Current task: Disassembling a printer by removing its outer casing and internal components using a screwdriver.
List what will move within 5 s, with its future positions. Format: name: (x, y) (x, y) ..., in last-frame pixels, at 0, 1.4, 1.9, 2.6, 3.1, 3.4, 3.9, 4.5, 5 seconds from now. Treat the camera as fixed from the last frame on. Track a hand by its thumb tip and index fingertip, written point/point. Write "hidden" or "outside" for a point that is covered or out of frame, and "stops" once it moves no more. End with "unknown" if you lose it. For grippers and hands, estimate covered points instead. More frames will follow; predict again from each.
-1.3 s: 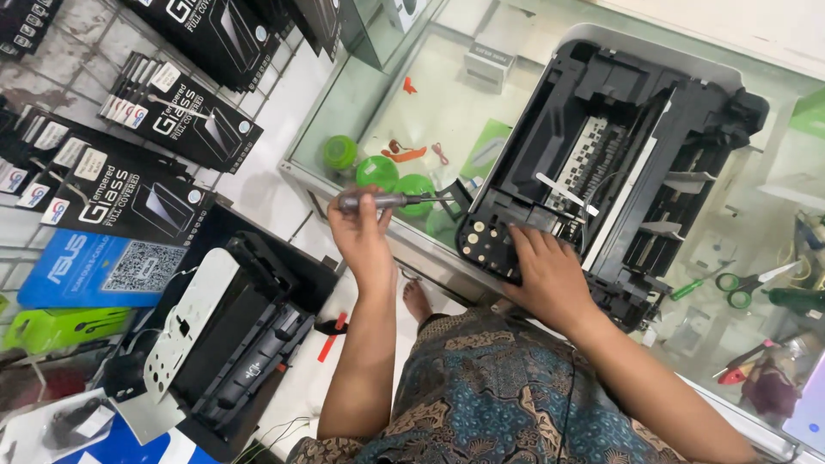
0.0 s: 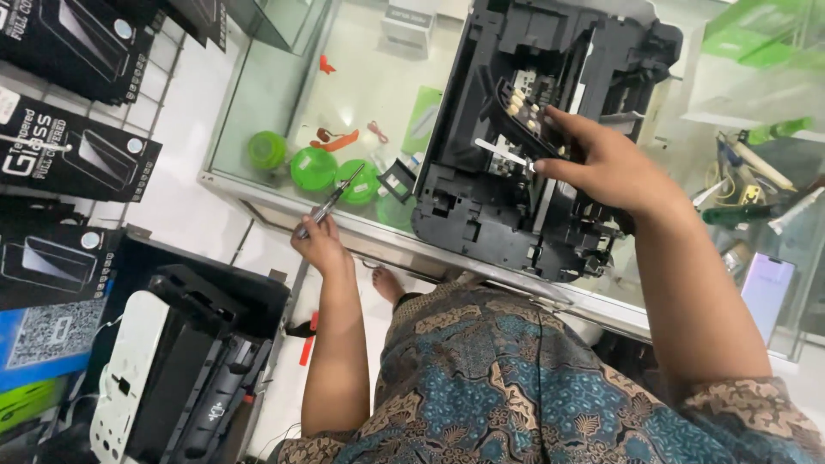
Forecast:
gray-handled screwdriver: (325, 206) (350, 178) stops
black printer control panel with buttons: (518, 113) (445, 135) (381, 146) (302, 154) (283, 137) (291, 134) (300, 126) stops
left hand: (302, 218)/(304, 224) (414, 198)/(421, 173) (365, 170)/(363, 158) (278, 106)/(293, 112) (258, 95)/(267, 108) (269, 88)/(274, 95) (253, 54)/(250, 51) (328, 163)/(325, 149) (500, 223)/(511, 201)
right hand: (542, 168)/(549, 106) (463, 193)/(457, 110) (407, 220)/(399, 117) (606, 264)/(628, 225) (611, 279)/(625, 258) (609, 290)/(621, 273) (647, 266)/(653, 248) (641, 265)/(641, 246) (636, 294)/(637, 289)

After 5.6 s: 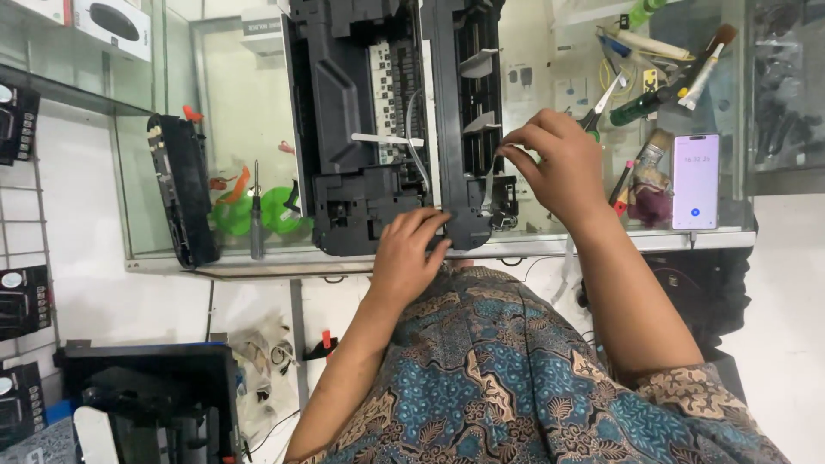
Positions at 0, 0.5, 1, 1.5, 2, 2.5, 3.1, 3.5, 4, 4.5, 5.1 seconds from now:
gray-handled screwdriver: (256, 217) (256, 217) (256, 217) (256, 217) (256, 217) (256, 217) (261, 204) (228, 212) (550, 212) (569, 160) (563, 152)
white flat ribbon cable: (491, 180) (491, 168) (547, 172) (430, 87) (402, 74) (377, 62) (404, 73) stops
left hand: (447, 244)/(449, 217) (443, 167)/(454, 163) (444, 142)/(459, 143) (380, 177)/(344, 129) (335, 243)/(330, 216) (330, 253)/(328, 225) (277, 220)/(251, 210) (247, 228)/(224, 218) (551, 243)/(545, 208) (463, 269)/(471, 253) (441, 276)/(451, 264)
right hand: (503, 146)/(508, 143) (514, 191)/(500, 135) (716, 222)/(721, 232) (457, 127)/(465, 128) (474, 62)/(470, 61) (388, 142)/(389, 133) (455, 29)/(444, 41) (578, 204)/(564, 218) (563, 200)/(561, 202) (560, 175)/(580, 159) (558, 171)/(584, 147)

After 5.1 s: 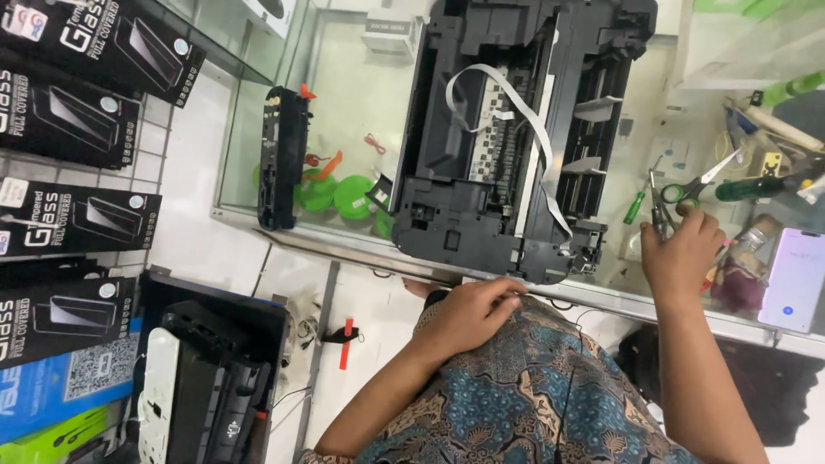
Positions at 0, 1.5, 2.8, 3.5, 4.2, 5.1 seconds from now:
gray-handled screwdriver: (659, 210) (663, 230) hidden hidden hidden hidden
black printer chassis: (516, 139) (513, 140) (518, 130) stops
left hand: (516, 301)/(526, 292) (424, 243)/(423, 236) (410, 222)/(402, 237) (406, 162)/(405, 179) (363, 127)/(426, 137) (412, 160)/(412, 167)
right hand: (648, 228)/(684, 211) (561, 277)/(593, 227) (595, 252)/(636, 205) (614, 226)/(647, 200) (626, 215)/(656, 206) (618, 226)/(651, 210)

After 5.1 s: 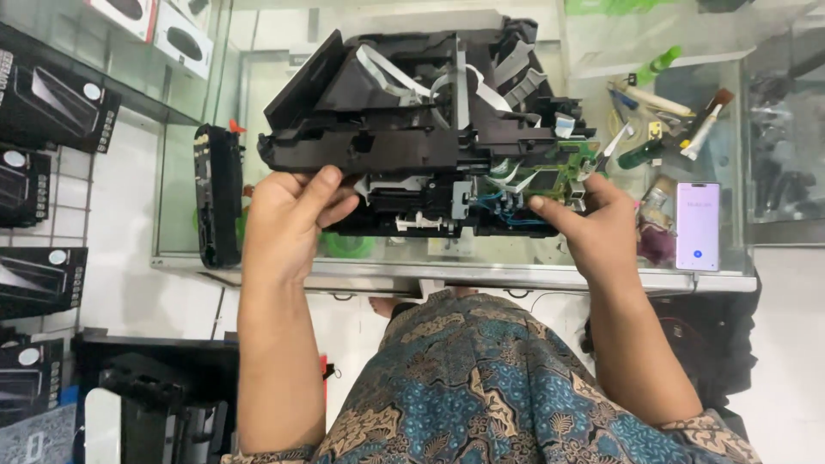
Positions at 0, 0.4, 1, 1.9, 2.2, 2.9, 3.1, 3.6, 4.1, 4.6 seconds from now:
black printer chassis: (432, 129) (430, 123) (428, 109) (416, 112) stops
left hand: (332, 168)/(336, 176) (326, 130)/(337, 148) (321, 148)/(323, 114) (401, 211)/(351, 175) (401, 206)/(360, 179) (399, 204)/(359, 176) stops
right hand: (528, 200)/(553, 182) (523, 239)/(568, 168) (525, 198)/(571, 153) (508, 204)/(560, 159) (510, 203)/(558, 152) (511, 201)/(557, 148) (514, 201)/(558, 149) stops

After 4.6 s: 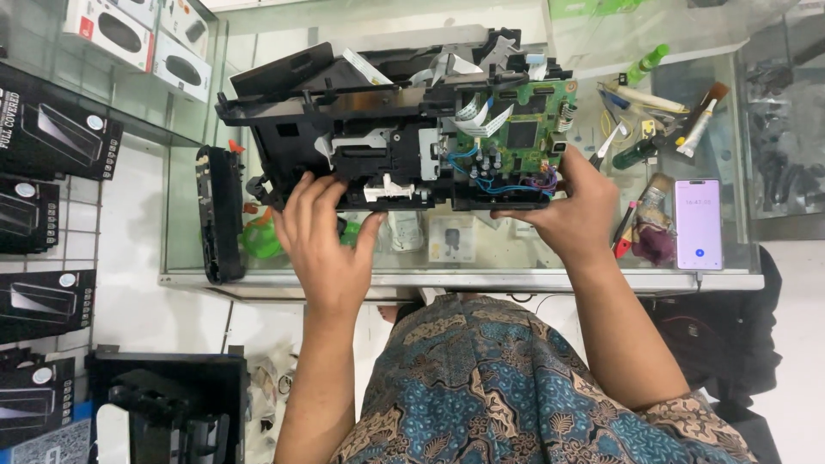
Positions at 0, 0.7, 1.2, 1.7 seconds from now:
black printer chassis: (397, 124) (378, 128) (391, 145) (415, 138)
left hand: (382, 213)/(344, 187) (352, 209)/(311, 184) (329, 256)/(322, 237) (378, 247)/(392, 242)
right hand: (500, 203)/(540, 158) (466, 222)/(507, 168) (479, 248)/(519, 224) (486, 232)/(508, 202)

